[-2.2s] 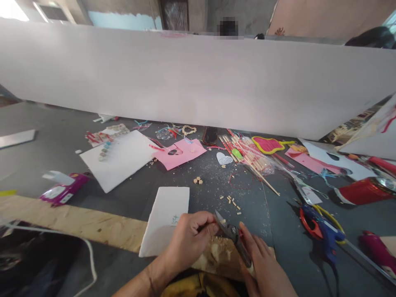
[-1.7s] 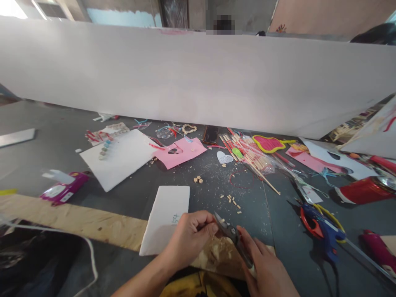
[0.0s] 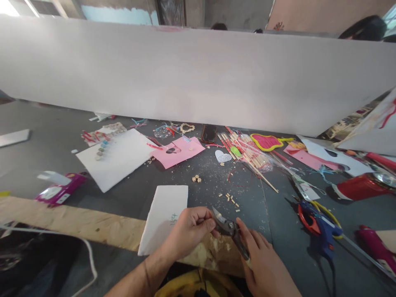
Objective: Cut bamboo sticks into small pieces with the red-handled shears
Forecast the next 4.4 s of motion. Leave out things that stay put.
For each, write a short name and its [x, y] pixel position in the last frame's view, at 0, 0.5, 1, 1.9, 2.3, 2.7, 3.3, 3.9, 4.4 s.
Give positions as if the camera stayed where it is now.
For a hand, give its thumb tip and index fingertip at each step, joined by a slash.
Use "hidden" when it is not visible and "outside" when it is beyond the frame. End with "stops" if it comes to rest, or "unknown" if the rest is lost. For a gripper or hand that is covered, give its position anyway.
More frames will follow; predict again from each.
right hand: [250, 258]/[237, 219] [247, 253]/[237, 218] [249, 259]/[235, 221] [250, 263]/[235, 225] [241, 255]/[231, 229] [248, 253]/[238, 219] [250, 259]/[235, 221] [241, 251]/[232, 224] [250, 251]/[237, 216]

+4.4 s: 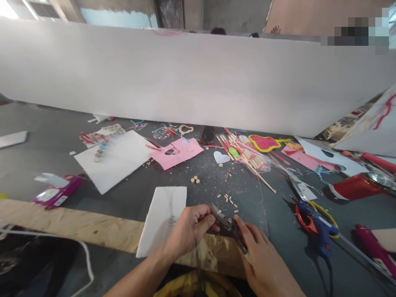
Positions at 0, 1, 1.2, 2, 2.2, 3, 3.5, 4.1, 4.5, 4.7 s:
red-handled pruning shears: [233, 229] [232, 229] [232, 230] [239, 229] [255, 216] [263, 208] stops
short bamboo stick: [211, 215] [210, 215] [211, 216] [214, 215] [214, 212] [202, 213] [201, 210] [199, 211] [200, 209] [208, 209]
small cut bamboo piece: hidden hidden hidden hidden hidden hidden hidden hidden [225, 150] [225, 189]
left hand: [216, 215]/[217, 227] [214, 214]/[217, 226] [214, 216]/[216, 228] [218, 214]/[218, 224] [216, 213]/[216, 220] [205, 210]/[205, 219] [205, 206]/[204, 217] [202, 207]/[202, 218] [204, 207]/[205, 216] [210, 207]/[214, 213]
right hand: [248, 251]/[235, 216] [245, 252]/[234, 218] [245, 254]/[234, 220] [243, 245]/[237, 222] [255, 228]/[257, 208] [220, 165]/[220, 160] unknown

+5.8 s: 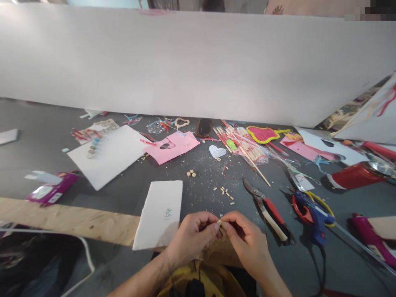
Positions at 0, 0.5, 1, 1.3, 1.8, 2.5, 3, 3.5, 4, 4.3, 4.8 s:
short bamboo stick: [218, 223] [204, 212] [198, 211] [196, 211] [180, 224] [203, 220] [219, 205] [204, 197] [212, 201] [214, 206] [210, 204]
small cut bamboo piece: [221, 222] [232, 203] hidden hidden hidden hidden hidden hidden hidden hidden hidden
small cut bamboo piece: hidden [231, 198] [225, 196] hidden hidden hidden hidden [230, 196] [214, 200] [216, 205] [212, 204]
left hand: [220, 223]/[223, 231] [206, 212]/[207, 219] [199, 211]/[201, 218] [198, 211]/[200, 218] [180, 226]/[185, 228] [208, 221]/[206, 224] [225, 205]/[221, 209] [207, 196]/[209, 205] [213, 200]/[215, 209] [214, 207]/[217, 214] [210, 204]/[213, 213]
right hand: [224, 223]/[220, 226] [241, 207]/[235, 202] [229, 205]/[224, 202] [225, 214]/[222, 219] [296, 268]/[295, 267] [273, 249]/[266, 239] [260, 248]/[253, 244] [234, 203]/[230, 199] [217, 203]/[214, 206] [221, 205]/[218, 209] [258, 210]/[262, 203]

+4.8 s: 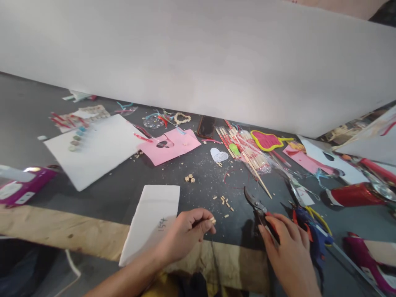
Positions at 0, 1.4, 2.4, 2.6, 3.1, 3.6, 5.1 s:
red-handled pruning shears: [262, 214] [235, 227] [236, 228] [237, 228] [236, 229] [236, 231] [264, 207]
short bamboo stick: [211, 219] [200, 214] [202, 214] [202, 215] [201, 218] [202, 220] [214, 223]
small cut bamboo piece: [214, 222] [202, 216] [204, 217] [204, 218] [203, 221] [204, 222] [217, 223]
left hand: [212, 221]/[214, 230] [205, 215]/[203, 226] [205, 215]/[203, 225] [205, 216]/[203, 226] [207, 219]/[203, 230] [206, 220]/[203, 230] [216, 224]/[218, 233]
right hand: [261, 228]/[264, 219] [254, 250]/[238, 232] [253, 249]/[239, 232] [254, 250]/[240, 233] [256, 251]/[239, 236] [252, 246]/[244, 242] [222, 225]/[219, 228]

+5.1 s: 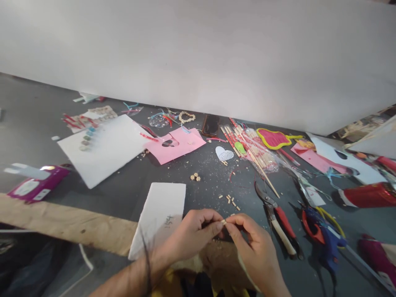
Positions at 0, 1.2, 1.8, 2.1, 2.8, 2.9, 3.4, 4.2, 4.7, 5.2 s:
red-handled pruning shears: [272, 206] [272, 206] [272, 206] [272, 206] [272, 206] [272, 206] [273, 211] [270, 223] [236, 226] [234, 224]
short bamboo stick: [220, 222] [215, 221] [213, 220] [213, 220] [209, 217] [209, 217] [214, 218] [212, 209] [206, 198] [209, 207]
small cut bamboo piece: [224, 222] [225, 220] [223, 219] [223, 219] [232, 215] [232, 215] [232, 215] [232, 215] hidden hidden
left hand: [223, 223]/[225, 232] [221, 221]/[224, 225] [216, 220]/[217, 225] [216, 219]/[217, 226] [210, 216]/[208, 225] [209, 217]/[208, 225] [212, 218]/[212, 227] [213, 209]/[209, 218] [207, 196]/[205, 207] [212, 206]/[212, 217]
right hand: [229, 225]/[226, 228] [229, 215]/[229, 225] [228, 216]/[227, 226] [227, 214]/[226, 224] [238, 208]/[235, 206] [241, 207]/[237, 203] [276, 229]/[280, 223] [259, 248]/[252, 224] [252, 261]/[231, 227] [251, 261]/[231, 227]

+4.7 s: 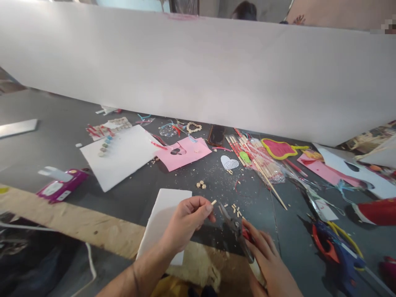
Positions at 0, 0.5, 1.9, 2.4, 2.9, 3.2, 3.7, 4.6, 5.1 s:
short bamboo stick: [212, 205] [215, 214] [219, 225] [221, 226] [222, 225] [222, 222] stops
left hand: [212, 203]/[210, 214] [218, 213]/[217, 224] [223, 225]/[222, 239] [229, 228]/[224, 244] [227, 225]/[224, 242] [224, 224]/[225, 235] [226, 222]/[221, 243] [222, 222]/[220, 240] [223, 221]/[219, 241]
right hand: [259, 276]/[236, 237] [258, 275]/[236, 237] [246, 261]/[243, 230] [247, 256]/[245, 225] [249, 259]/[243, 232] [251, 257]/[246, 224] [248, 256]/[245, 221] [252, 258]/[245, 221] [250, 263]/[240, 228]

